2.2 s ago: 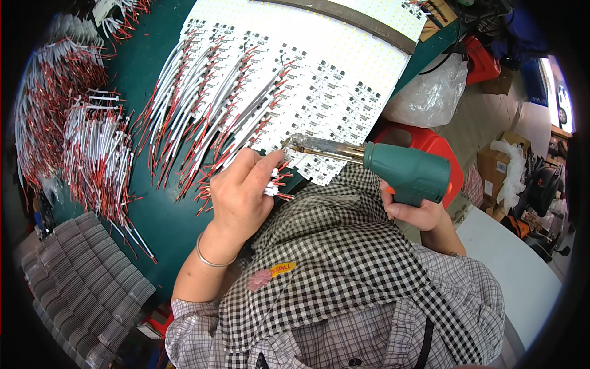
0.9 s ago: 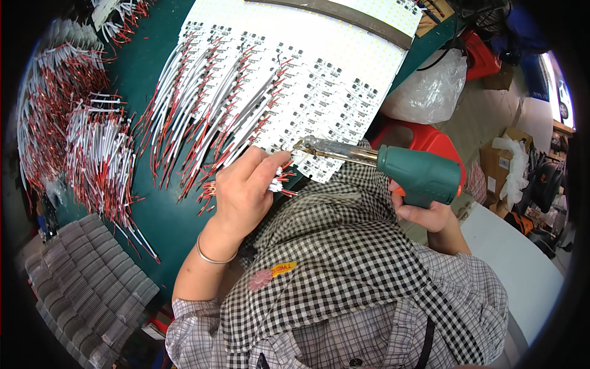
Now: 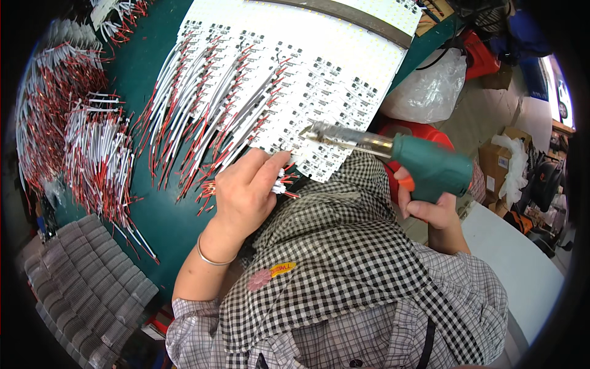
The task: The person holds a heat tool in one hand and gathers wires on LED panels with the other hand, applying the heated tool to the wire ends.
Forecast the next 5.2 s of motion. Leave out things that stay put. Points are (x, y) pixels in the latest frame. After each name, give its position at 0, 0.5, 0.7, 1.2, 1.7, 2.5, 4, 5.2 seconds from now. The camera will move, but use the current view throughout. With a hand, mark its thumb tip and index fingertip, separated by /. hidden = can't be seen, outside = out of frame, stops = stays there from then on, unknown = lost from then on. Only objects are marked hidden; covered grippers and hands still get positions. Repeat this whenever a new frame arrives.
green soldering gun: (418, 155) (422, 145) (420, 147) (413, 149) (408, 149) (394, 154) (402, 171) (418, 146)
small bunch of red and white wires: (278, 184) (253, 179) (261, 173) (275, 178) (279, 177) (275, 177) (288, 180) (281, 169)
left hand: (266, 174)/(282, 156) (273, 163)/(267, 145) (273, 156)/(274, 144) (258, 168)/(279, 141) (262, 167)/(281, 142) (258, 175)/(282, 143) (270, 172)/(289, 143) (264, 155)/(285, 132)
right hand: (408, 208)/(403, 173) (414, 201)/(407, 157) (413, 201)/(404, 159) (407, 204)/(399, 163) (403, 204)/(395, 164) (391, 201)/(390, 185) (397, 205)/(397, 197) (410, 199)/(405, 158)

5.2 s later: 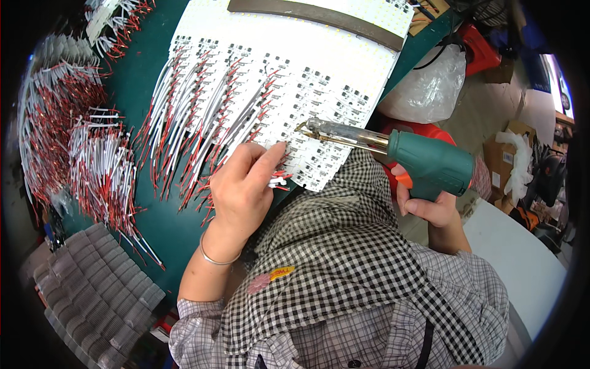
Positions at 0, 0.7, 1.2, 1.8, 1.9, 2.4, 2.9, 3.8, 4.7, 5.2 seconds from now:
green soldering gun: (415, 152) (404, 156) (397, 158) (418, 156) (415, 160) (404, 171) (430, 157) (418, 151) (412, 149) (405, 152)
small bunch of red and white wires: (277, 180) (279, 178) (276, 178) (273, 177) (271, 176) (275, 177) (273, 178) (253, 158) (283, 167) (282, 167)
right hand: (407, 206)/(402, 165) (398, 206)/(392, 175) (392, 203)/(390, 188) (409, 209)/(401, 169) (408, 210)/(401, 173) (396, 210)/(395, 189) (417, 208)/(409, 166) (408, 206)/(401, 166) (405, 203)/(399, 163) (399, 203)/(392, 170)

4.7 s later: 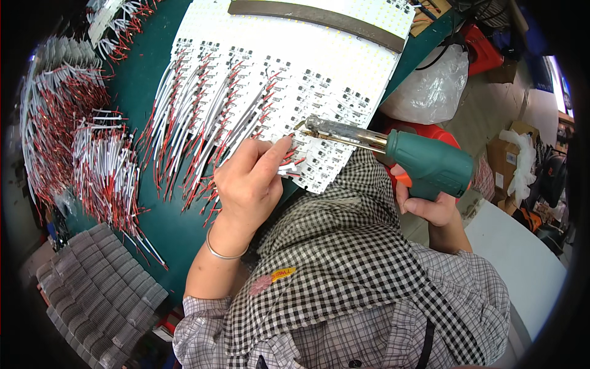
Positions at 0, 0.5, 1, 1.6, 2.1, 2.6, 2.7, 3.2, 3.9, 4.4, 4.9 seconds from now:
green soldering gun: (414, 151) (406, 154) (401, 155) (420, 158) (408, 168) (433, 145) (425, 144) (448, 114) (419, 143) (418, 146) (413, 149)
small bunch of red and white wires: (285, 169) (284, 169) (285, 169) (286, 170) (288, 171) (288, 167) (285, 165) (264, 154) (257, 145) (286, 159) (289, 163)
right hand: (407, 205)/(400, 166) (400, 205)/(394, 172) (397, 200)/(393, 177) (411, 207)/(405, 170) (398, 207)/(397, 195) (417, 199)/(413, 155) (414, 198)/(409, 160) (432, 172)/(433, 127) (407, 195)/(412, 147) (409, 198)/(407, 155) (407, 201)/(403, 160)

